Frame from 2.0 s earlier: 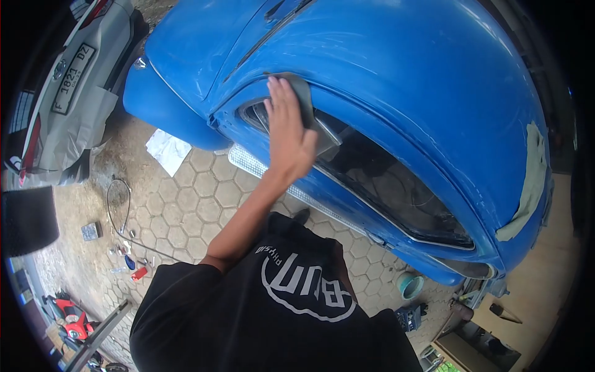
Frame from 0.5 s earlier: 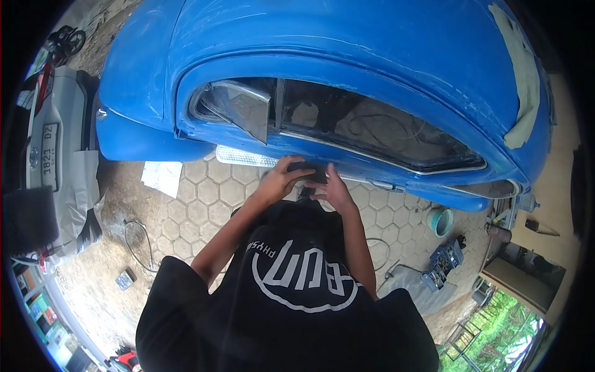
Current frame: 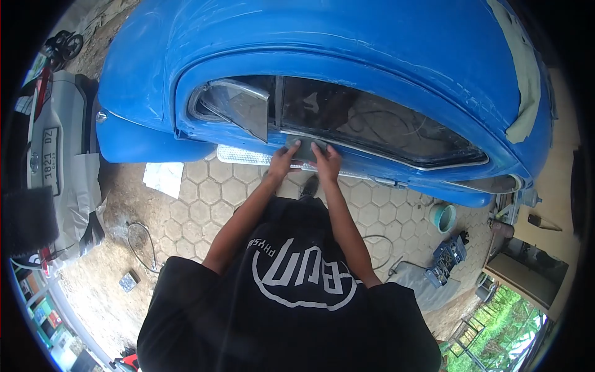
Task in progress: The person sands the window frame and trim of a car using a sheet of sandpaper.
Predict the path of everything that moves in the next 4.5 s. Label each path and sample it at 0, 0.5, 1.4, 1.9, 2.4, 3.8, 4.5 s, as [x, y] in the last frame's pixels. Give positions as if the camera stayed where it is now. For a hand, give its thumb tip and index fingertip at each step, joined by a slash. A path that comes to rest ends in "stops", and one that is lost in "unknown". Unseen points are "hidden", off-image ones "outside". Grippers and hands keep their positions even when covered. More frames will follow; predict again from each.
grey sandpaper sheet: [304, 150] [291, 145] [302, 146] [328, 149] [335, 151] [305, 143] [298, 142]
left hand: [297, 142]/[296, 149] [284, 136]/[285, 150] [291, 135]/[289, 154] [316, 137]/[310, 154] [323, 138]/[316, 154] [293, 131]/[295, 147] [288, 131]/[292, 149]
right hand: [315, 144]/[315, 145] [300, 138]/[307, 153] [311, 136]/[319, 152] [337, 140]/[341, 156] [344, 142]/[349, 158] [319, 133]/[327, 148] [311, 135]/[322, 149]

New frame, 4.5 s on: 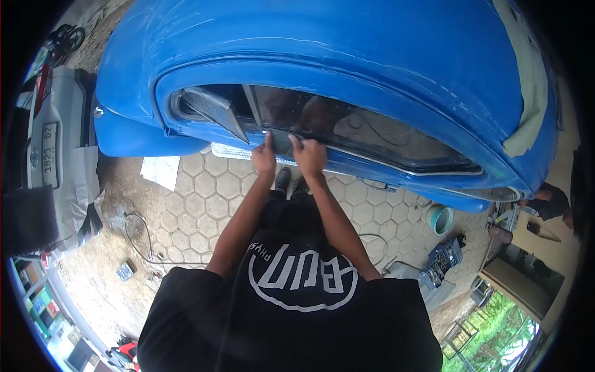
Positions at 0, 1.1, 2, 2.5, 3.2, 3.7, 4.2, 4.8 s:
grey sandpaper sheet: [281, 142] [327, 156] [360, 164] [393, 172] [383, 168] [399, 176] [397, 178] [392, 174]
left hand: [271, 131]/[276, 150] [315, 145]/[311, 161] [331, 172]/[334, 176] [318, 147]/[321, 151] [315, 143]/[316, 150] [327, 149]/[328, 152] stops
right hand: [294, 136]/[306, 150] [335, 148]/[344, 163] [371, 163]/[382, 169] [383, 160]/[397, 166] [382, 160]/[394, 166] [391, 164]/[404, 171] [391, 168]/[402, 174] [389, 173]/[400, 173]

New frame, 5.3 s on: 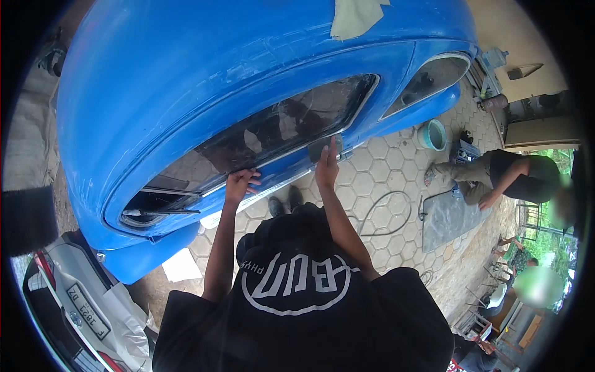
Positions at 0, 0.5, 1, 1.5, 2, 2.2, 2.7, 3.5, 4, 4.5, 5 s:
grey sandpaper sheet: [324, 148] [343, 149] [341, 143] [350, 139] [385, 132] [416, 116] [406, 66] [416, 67] [422, 62] [419, 61] [416, 62]
left hand: [252, 169]/[258, 175] [252, 170]/[258, 175] [252, 170]/[258, 176] [278, 165]/[283, 162] [277, 161]/[282, 157] [282, 149]/[285, 143] [356, 115]/[353, 102] [388, 84]/[402, 65] [335, 69]/[343, 53] [298, 66]/[306, 53] [292, 71]/[305, 55]
right hand: [327, 147]/[336, 138] [343, 143]/[355, 147] [346, 137]/[353, 138] [353, 131]/[357, 140] [388, 124]/[391, 125] [415, 107]/[419, 100] [385, 88]/[394, 61] [390, 90]/[398, 62] [399, 73]/[413, 54] [389, 69]/[406, 51] [387, 72]/[399, 57]

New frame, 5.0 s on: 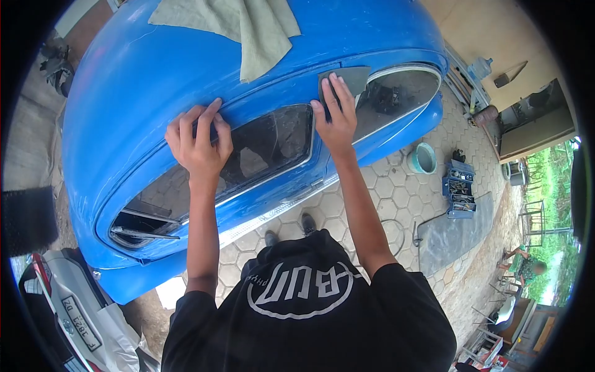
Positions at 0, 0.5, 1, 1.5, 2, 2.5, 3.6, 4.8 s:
grey sandpaper sheet: [343, 83] [340, 103] [337, 110] [346, 101] [337, 119] [341, 119] [341, 86] [249, 108]
left hand: [213, 116]/[218, 102] [213, 116]/[218, 102] [213, 115]/[218, 101] [212, 117]/[218, 102] [213, 116]/[218, 101] [213, 117]/[219, 102] [215, 115]/[216, 103] [251, 278]/[255, 281]
right hand: [315, 99]/[324, 82] [319, 114]/[325, 98] [317, 126]/[322, 111] [326, 102]/[343, 90] [321, 123]/[349, 109] [325, 133]/[337, 119] [330, 105]/[329, 87] [253, 132]/[234, 126]

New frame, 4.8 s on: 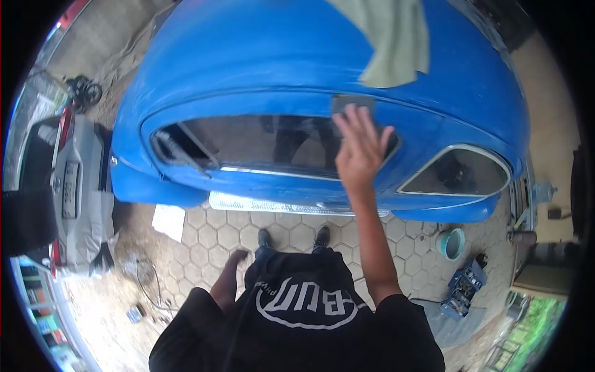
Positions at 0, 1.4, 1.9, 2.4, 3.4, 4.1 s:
grey sandpaper sheet: [353, 108] [171, 114] [153, 121] [145, 140] [188, 174] [201, 199]
left hand: [248, 251]/[248, 256] [215, 248]/[217, 249] [211, 254]/[213, 254] [187, 238]/[191, 239] [169, 221]/[174, 222] [198, 196]/[197, 198]
right hand: [344, 130]/[332, 114] [179, 131]/[163, 125] [154, 137]/[147, 124] [143, 154]/[138, 144] [190, 183]/[179, 174] [201, 201]/[208, 193]

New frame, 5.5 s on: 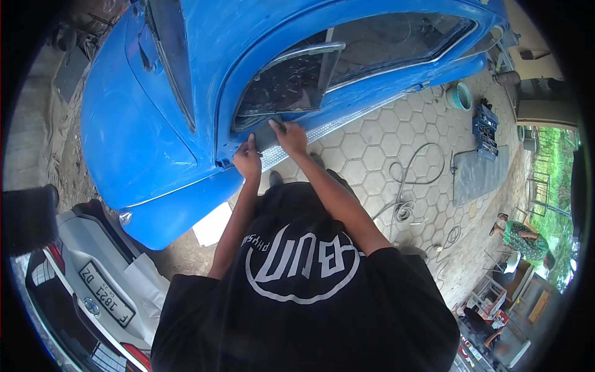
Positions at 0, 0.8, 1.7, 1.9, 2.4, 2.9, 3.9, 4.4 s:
grey sandpaper sheet: [265, 136] [268, 129] [286, 124] [277, 130] [288, 125] [304, 121] [311, 124] [311, 117]
left hand: [255, 133]/[258, 141] [258, 126]/[260, 136] [271, 119]/[272, 128] [265, 122]/[266, 133] [273, 118]/[273, 127] [288, 113]/[284, 118] [296, 111]/[298, 115] [296, 108]/[298, 111]
right hand: [273, 121]/[282, 132] [278, 117]/[287, 124] [292, 114]/[295, 129] [288, 118]/[293, 131] [300, 114]/[298, 125] [318, 111]/[311, 119] [320, 109]/[323, 111] [318, 103]/[323, 107]

